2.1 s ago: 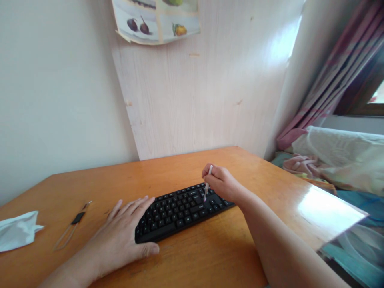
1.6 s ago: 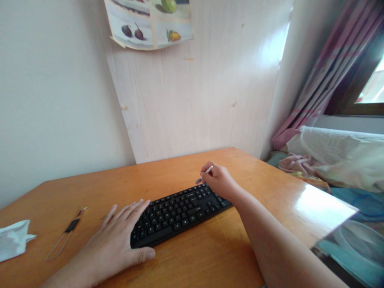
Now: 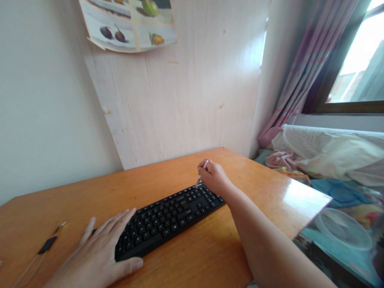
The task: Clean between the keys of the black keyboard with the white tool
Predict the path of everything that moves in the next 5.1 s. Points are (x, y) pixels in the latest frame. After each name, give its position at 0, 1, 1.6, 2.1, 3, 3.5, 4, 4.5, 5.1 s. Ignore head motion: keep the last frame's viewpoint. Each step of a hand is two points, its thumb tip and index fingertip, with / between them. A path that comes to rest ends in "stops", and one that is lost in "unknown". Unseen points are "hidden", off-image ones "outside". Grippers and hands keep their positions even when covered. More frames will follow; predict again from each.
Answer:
white cleaning brush with pink bristles: (202, 173) (206, 174) (209, 183) (207, 180) (203, 181) (207, 188) (208, 171) (216, 185) (209, 171)
right hand: (201, 170)/(200, 173) (204, 172)/(203, 174) (206, 174)/(208, 179) (205, 173)/(203, 174) (202, 177)/(202, 181) (202, 180)/(205, 185) (206, 170)/(205, 171) (209, 174)/(208, 179) (207, 168)/(205, 170)

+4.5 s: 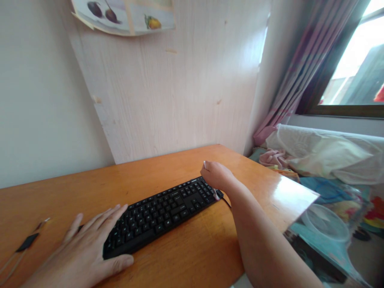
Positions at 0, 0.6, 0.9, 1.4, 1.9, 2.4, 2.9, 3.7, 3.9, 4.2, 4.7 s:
white cleaning brush with pink bristles: (211, 181) (204, 167) (209, 172) (210, 174) (199, 170) (207, 171) (211, 170) (210, 175) (201, 177) (214, 171) (210, 176)
left hand: (125, 251)/(126, 208) (124, 250)/(126, 207) (125, 251)/(125, 207) (125, 251)/(125, 207) (125, 251)/(126, 207) (127, 253)/(125, 208) (126, 253)/(126, 208) (125, 254)/(126, 208) (127, 252)/(127, 207) (131, 248)/(128, 206) (131, 245)/(128, 206)
right hand: (204, 170)/(204, 175) (202, 164)/(201, 166) (208, 166)/(206, 170) (207, 166)/(205, 169) (197, 168)/(195, 172) (205, 167)/(202, 168) (211, 165)/(207, 165) (206, 168)/(203, 168) (200, 172)/(194, 170) (212, 163)/(209, 166) (207, 167)/(206, 171)

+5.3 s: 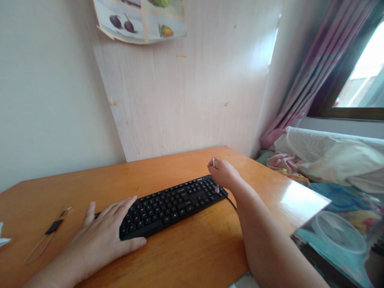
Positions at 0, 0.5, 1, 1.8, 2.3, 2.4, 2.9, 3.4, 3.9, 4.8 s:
white cleaning brush with pink bristles: (215, 176) (201, 184) (199, 181) (202, 183) (203, 181) (200, 178) (181, 186) (170, 196) (182, 181) (172, 193)
left hand: (139, 236)/(135, 199) (139, 239)/(137, 199) (106, 200)/(106, 199) (67, 214)/(93, 216) (60, 214)/(93, 214) (60, 214)/(93, 214) (104, 213)/(112, 207) (157, 215)/(158, 229) (153, 210)/(156, 227) (156, 213)/(154, 219)
right hand: (213, 169)/(210, 171) (198, 178)/(194, 176) (197, 175)/(193, 177) (197, 173)/(198, 180) (198, 172)/(199, 178) (198, 170)/(195, 173) (182, 175)/(182, 183) (165, 195)/(164, 199) (175, 180)/(174, 187) (160, 199)/(162, 204)

